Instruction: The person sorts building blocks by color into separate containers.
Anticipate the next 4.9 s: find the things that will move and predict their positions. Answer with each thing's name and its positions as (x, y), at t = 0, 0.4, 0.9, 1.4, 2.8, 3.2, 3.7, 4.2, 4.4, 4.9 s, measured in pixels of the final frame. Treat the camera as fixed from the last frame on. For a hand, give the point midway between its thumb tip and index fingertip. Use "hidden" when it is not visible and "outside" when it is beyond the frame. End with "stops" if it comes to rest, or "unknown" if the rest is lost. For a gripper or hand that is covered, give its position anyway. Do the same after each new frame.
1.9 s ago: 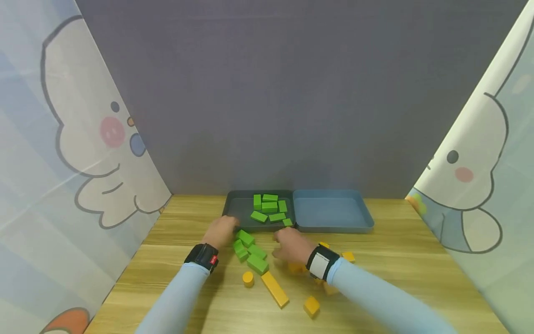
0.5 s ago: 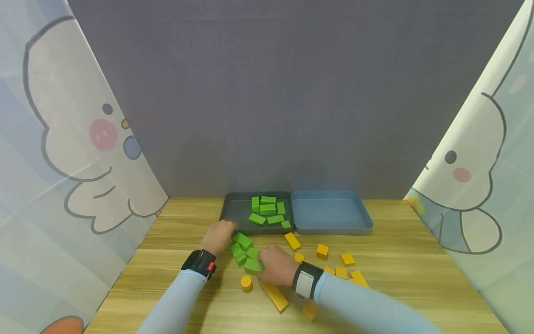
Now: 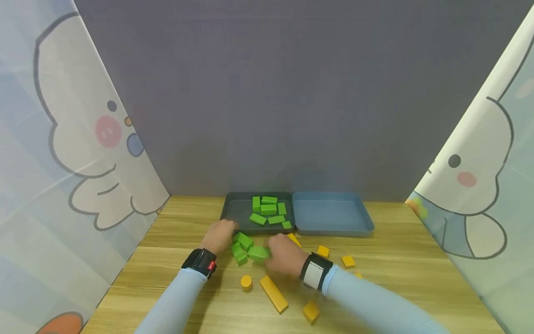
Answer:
thick green rectangular block: (259, 253) (269, 222) (269, 211) (270, 221) (272, 223) stops
right hand: (266, 266) (270, 227) (271, 218) (273, 226) (275, 228) (277, 225) (271, 237) (258, 265) (255, 269) (254, 269)

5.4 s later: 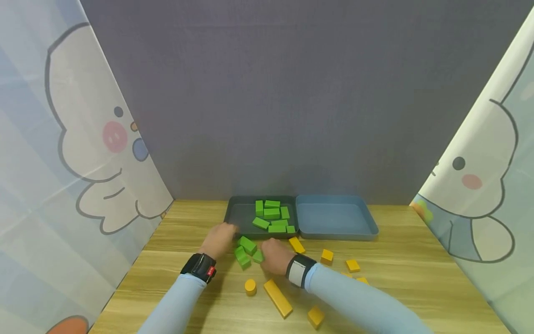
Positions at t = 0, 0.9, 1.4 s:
flat green rectangular block: (258, 256) (262, 211) hidden
right hand: (263, 268) (264, 220) unknown

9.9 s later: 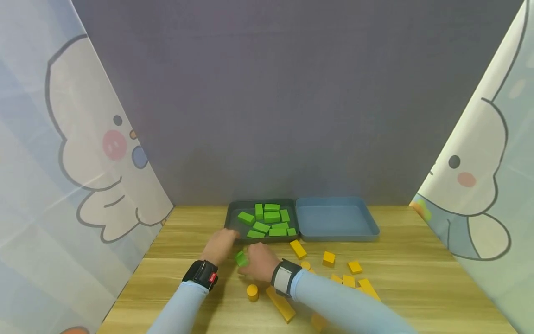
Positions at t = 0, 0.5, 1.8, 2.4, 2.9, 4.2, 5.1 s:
green arch block: (242, 260) (241, 259) (255, 222) (246, 218) (238, 222) (240, 226) (241, 224)
right hand: (241, 274) (241, 274) (262, 232) (252, 229) (243, 229) (247, 227) (282, 241)

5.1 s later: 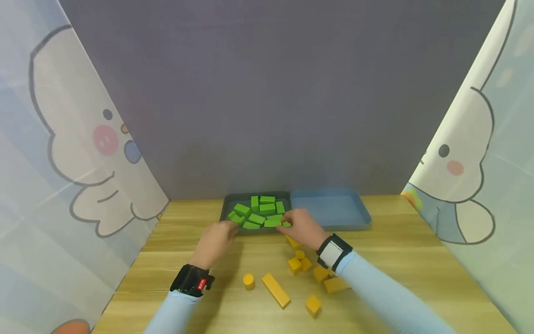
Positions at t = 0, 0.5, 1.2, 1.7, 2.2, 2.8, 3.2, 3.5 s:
yellow cylinder block: (249, 281) (249, 281) (248, 276) (250, 277) (256, 257) (280, 232) (291, 214) (300, 201)
left hand: (234, 236) (239, 250) (252, 281) (250, 286) (255, 262) (283, 237) (294, 219) (303, 204)
right hand: (277, 231) (319, 255) (352, 263) (366, 259) (367, 240) (358, 224) (358, 228) (356, 229)

